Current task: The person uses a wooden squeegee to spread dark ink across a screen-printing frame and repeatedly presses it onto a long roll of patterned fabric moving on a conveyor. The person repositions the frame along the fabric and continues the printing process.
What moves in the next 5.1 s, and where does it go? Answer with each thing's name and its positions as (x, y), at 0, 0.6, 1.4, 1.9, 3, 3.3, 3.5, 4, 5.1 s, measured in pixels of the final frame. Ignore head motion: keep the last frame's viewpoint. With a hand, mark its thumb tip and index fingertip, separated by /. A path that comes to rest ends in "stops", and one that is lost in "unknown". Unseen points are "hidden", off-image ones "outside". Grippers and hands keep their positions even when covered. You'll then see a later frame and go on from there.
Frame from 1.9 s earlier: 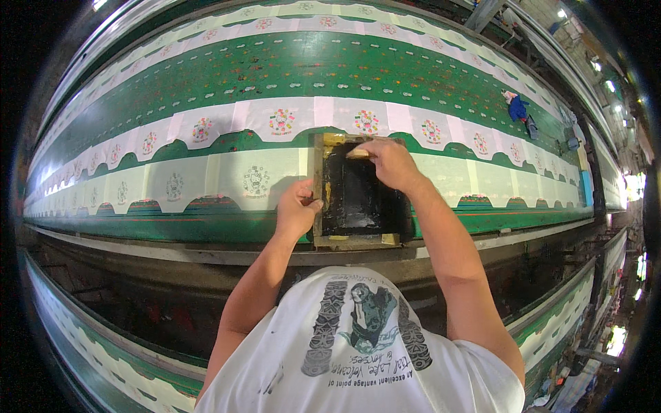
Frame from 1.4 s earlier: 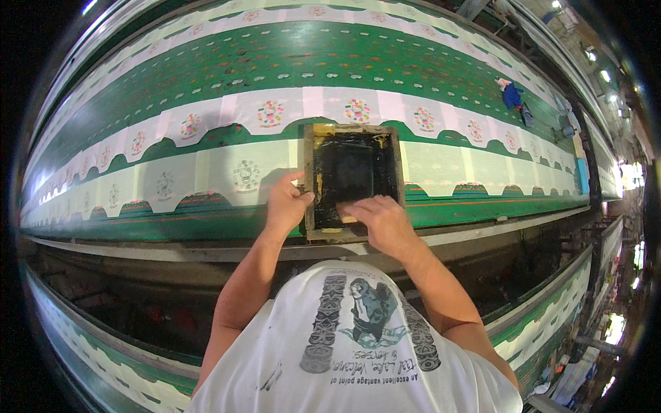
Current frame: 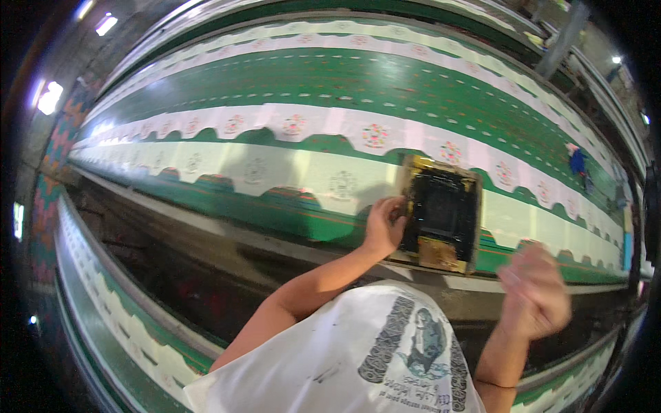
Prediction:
wooden screen-printing frame: (440, 214) (441, 213) (509, 229) (501, 227) (502, 233) (502, 231) (510, 232) (544, 241) (548, 243)
wooden squeegee: (439, 254) (436, 254) (508, 262) (513, 252) (506, 261) (506, 266) (506, 268) (540, 273) (557, 227)
left hand: (402, 220)/(402, 197) (397, 231)/(401, 220) (470, 248)/(475, 240) (470, 244)/(474, 237) (473, 239)/(477, 229) (472, 246)/(478, 234) (474, 248)/(481, 237) (519, 256)/(524, 249) (528, 253)/(529, 244)
right hand: (504, 279)/(511, 285) (449, 279)/(447, 264) (515, 278)/(514, 270) (522, 257)/(513, 248) (511, 275)/(505, 259) (514, 277)/(515, 264) (532, 267)/(532, 259) (557, 275)/(557, 269) (562, 231)/(556, 226)

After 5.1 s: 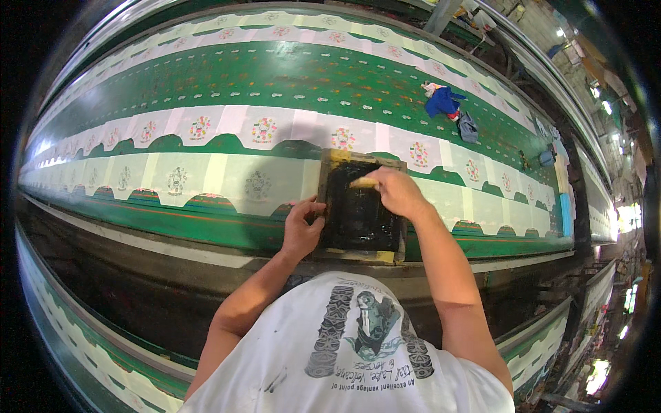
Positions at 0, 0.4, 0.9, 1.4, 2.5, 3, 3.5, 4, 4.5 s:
wooden screen-printing frame: (362, 206) (361, 207) (361, 207) (367, 206) (436, 211) (435, 213) (438, 212) (438, 215) (469, 217)
wooden squeegee: (368, 183) (366, 182) (359, 241) (365, 250) (442, 247) (444, 186) (442, 227) (441, 250) (466, 253)
left hand: (322, 221)/(322, 209) (322, 220)/(324, 209) (323, 222)/(324, 208) (325, 226)/(329, 215) (402, 228)/(407, 221) (403, 218)/(406, 210) (405, 222)/(408, 214) (405, 230)/(412, 219) (439, 236)/(446, 227)
right hand: (380, 188)/(366, 181) (379, 190)/(363, 179) (372, 252)/(356, 237) (398, 251)/(402, 238) (447, 255)/(440, 247) (454, 191)/(445, 181) (452, 234)/(440, 226) (445, 261)/(447, 247) (484, 255)/(486, 245)

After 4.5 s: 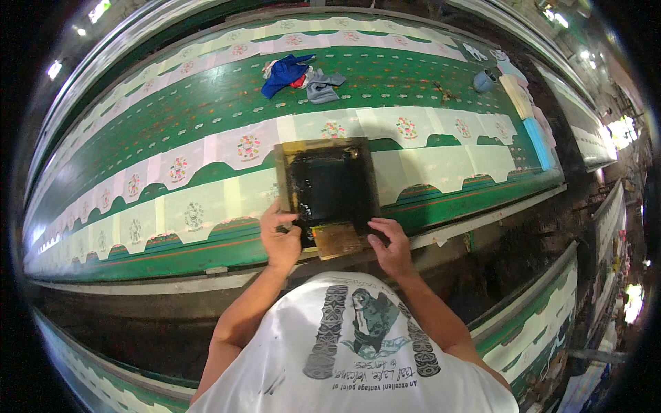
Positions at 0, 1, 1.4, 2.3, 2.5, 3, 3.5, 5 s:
wooden screen-printing frame: (327, 194) (373, 185) (375, 190) (376, 189) (375, 190) (417, 177) (448, 176) (442, 178)
wooden squeegee: (337, 241) (386, 217) (372, 152) (382, 228) (386, 228) (424, 218) (455, 212) (455, 200)
left hand: (295, 228)/(294, 218) (343, 216)/(342, 206) (339, 212)/(340, 201) (344, 217)/(345, 204) (344, 222)/(344, 205) (385, 209)/(388, 200) (419, 204)/(422, 196) (419, 207)/(423, 200)
right hand: (371, 237)/(371, 223) (401, 216)/(390, 213) (384, 155)/(369, 149) (390, 245)/(381, 229) (406, 228)/(407, 213) (453, 215)/(451, 204) (477, 212)/(475, 202) (465, 205)/(452, 198)

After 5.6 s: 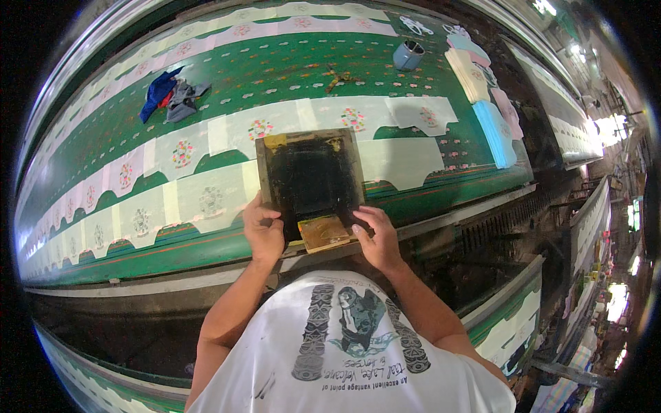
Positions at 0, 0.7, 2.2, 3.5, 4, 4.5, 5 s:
wooden screen-printing frame: (312, 188) (402, 172) (401, 174) (381, 145) (288, 144) (343, 151) (429, 168)
wooden squeegee: (323, 233) (413, 211) (407, 180) (392, 188) (311, 175) (358, 182) (447, 202)
left hand: (277, 222)/(276, 215) (370, 200)/(374, 196) (368, 196)/(371, 190) (346, 182)/(342, 166) (267, 193)/(255, 185) (326, 195)/(314, 186) (420, 218)/(417, 212)
right hand: (356, 227)/(357, 211) (435, 213)/(436, 200) (417, 186)/(404, 177) (430, 242)/(431, 230) (417, 235)/(419, 227) (454, 225)/(461, 222) (476, 197)/(474, 195)

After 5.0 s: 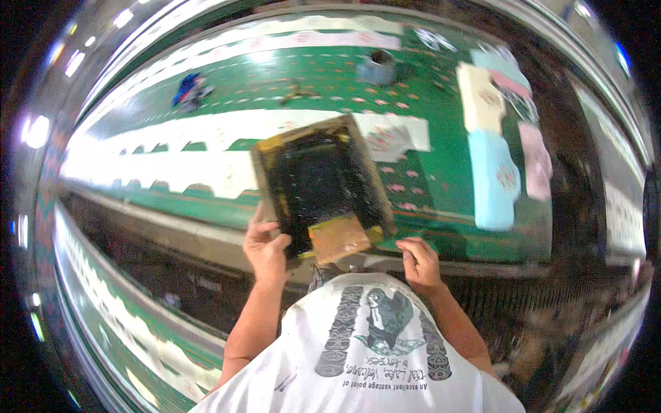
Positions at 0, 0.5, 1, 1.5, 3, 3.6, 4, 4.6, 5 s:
wooden screen-printing frame: (322, 191) (248, 213) (165, 267) (157, 286) (184, 279) (193, 162) (331, 74) (526, 158) (596, 191)
wooden squeegee: (339, 239) (285, 251) (198, 276) (183, 285) (207, 292) (208, 214) (312, 140) (504, 219) (579, 228)
left hand: (286, 238)/(274, 228) (249, 266)/(236, 266) (191, 304)/(183, 308) (187, 311)/(184, 314) (188, 313)/(187, 316) (185, 236)/(182, 240) (277, 147)/(268, 140) (498, 206)/(497, 190) (589, 205)/(593, 190)
right hand: (403, 252)/(400, 247) (365, 203)/(359, 213) (252, 243)/(249, 243) (201, 242)/(198, 243) (318, 263)/(312, 259) (474, 287)/(470, 294) (483, 327)/(479, 336) (547, 321)/(546, 314) (556, 341)/(557, 333)

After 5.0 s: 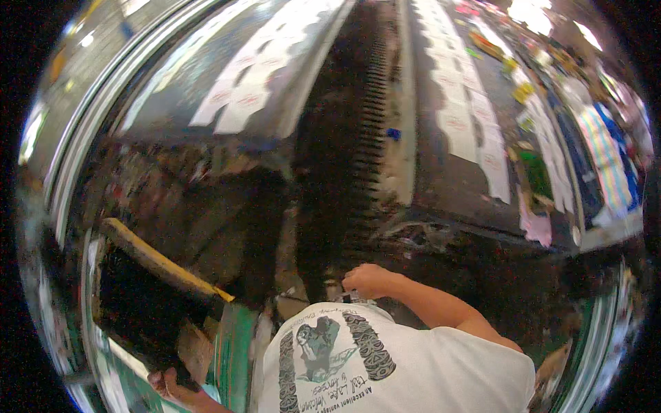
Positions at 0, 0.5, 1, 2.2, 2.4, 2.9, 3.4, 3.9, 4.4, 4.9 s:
wooden screen-printing frame: (160, 305) (329, 132) (439, 155) (450, 333) (452, 337) (452, 368) outside outside outside outside
wooden squeegee: (196, 351) (307, 192) (397, 171) (404, 333) (409, 332) (414, 371) outside outside outside outside
left hand: (169, 366)/(156, 361) (260, 176)/(251, 166) (385, 130)/(388, 120) (429, 277)/(458, 271) (436, 276)/(458, 277) (436, 323)/(448, 326) (396, 408)/outside (394, 407)/(397, 411) (394, 407)/(398, 411) outside
right hand: (366, 291)/(356, 289) (414, 292)/(407, 284) (385, 264)/(386, 263) (394, 374)/(415, 371) (395, 374)/(415, 375) (392, 398)/(407, 400) outside outside outside outside

